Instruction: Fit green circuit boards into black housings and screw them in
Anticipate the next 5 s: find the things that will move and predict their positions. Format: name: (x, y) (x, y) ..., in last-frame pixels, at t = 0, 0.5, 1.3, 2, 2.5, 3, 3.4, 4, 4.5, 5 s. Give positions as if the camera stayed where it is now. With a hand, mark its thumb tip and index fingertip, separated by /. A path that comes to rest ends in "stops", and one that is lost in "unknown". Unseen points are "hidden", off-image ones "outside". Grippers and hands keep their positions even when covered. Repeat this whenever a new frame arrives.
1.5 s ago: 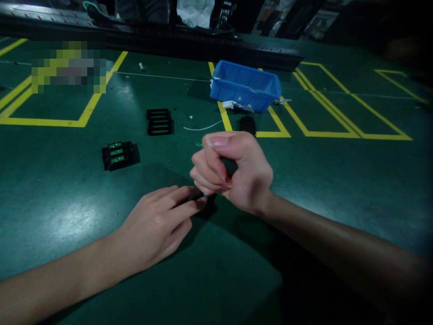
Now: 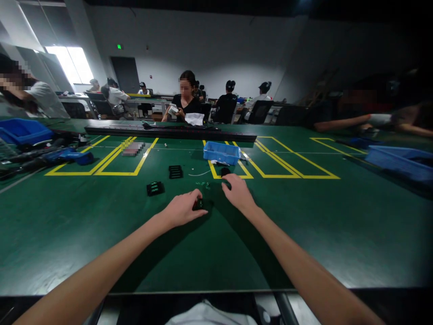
dark green-handled screwdriver: (228, 185) (232, 187) (232, 187) (232, 187) (232, 187) (232, 187) (232, 184) (217, 182) (215, 185) (213, 186)
black housing with green circuit board: (198, 203) (193, 191) (199, 203) (200, 206) (200, 206) (199, 199) (202, 199) (203, 201) (199, 198) (197, 198)
left hand: (207, 212)/(202, 200) (197, 199)/(191, 187) (203, 218)/(203, 195) (204, 220)/(206, 196) (204, 219)/(207, 196) (204, 208)/(206, 192) (207, 206)/(209, 193) (205, 207)/(209, 194) (201, 204)/(204, 190) (200, 202)/(203, 190)
right hand: (220, 183)/(220, 178) (205, 187)/(197, 190) (201, 206)/(202, 208) (200, 207)/(205, 212) (201, 207)/(205, 212) (225, 180)/(227, 179) (224, 184)/(226, 182) (230, 174)/(225, 177) (217, 182)/(221, 179) (216, 188)/(217, 181)

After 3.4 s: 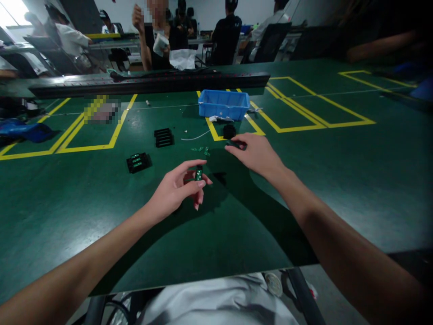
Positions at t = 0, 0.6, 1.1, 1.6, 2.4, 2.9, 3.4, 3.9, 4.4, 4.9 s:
dark green-handled screwdriver: (242, 145) (223, 147) (220, 155) (215, 157) (213, 168) (214, 172) (215, 179) stops
black housing with green circuit board: (198, 173) (200, 175) (195, 171) (192, 171) (187, 167) (192, 170) (194, 172) stops
left hand: (207, 182)/(208, 162) (204, 184)/(208, 164) (198, 179)/(200, 159) (196, 177)/(199, 159) (191, 174)/(192, 154) (196, 176)/(197, 159) (196, 180)/(198, 161) (196, 181)/(198, 161) (197, 181)/(199, 163) (197, 181)/(200, 164)
right hand: (227, 147)/(230, 144) (241, 129)/(233, 136) (220, 145)/(227, 140) (218, 155)/(220, 143) (206, 177)/(206, 176) (211, 182)/(202, 179) (211, 187)/(209, 190) (210, 185)/(211, 193) (211, 185)/(210, 192) (212, 186)/(208, 191)

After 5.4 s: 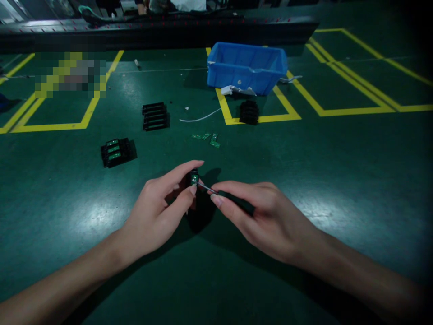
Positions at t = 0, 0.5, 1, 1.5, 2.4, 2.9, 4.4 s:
right hand: (216, 203)/(213, 211) (218, 197)/(217, 208) (216, 199)/(213, 210) (215, 199)/(212, 209) (214, 195)/(211, 207) stops

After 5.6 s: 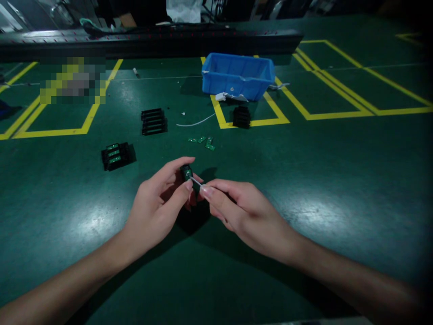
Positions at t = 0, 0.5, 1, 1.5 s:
dark green-handled screwdriver: (215, 197) (223, 191) (240, 173) (235, 184)
black housing with green circuit board: (187, 173) (184, 171) (183, 158) (181, 163)
left hand: (194, 182)/(196, 160) (188, 184)/(190, 154) (176, 171)/(191, 149) (185, 175)/(188, 145)
right hand: (202, 188)/(203, 209) (211, 181)/(209, 200) (227, 161)/(221, 177) (218, 181)/(214, 189)

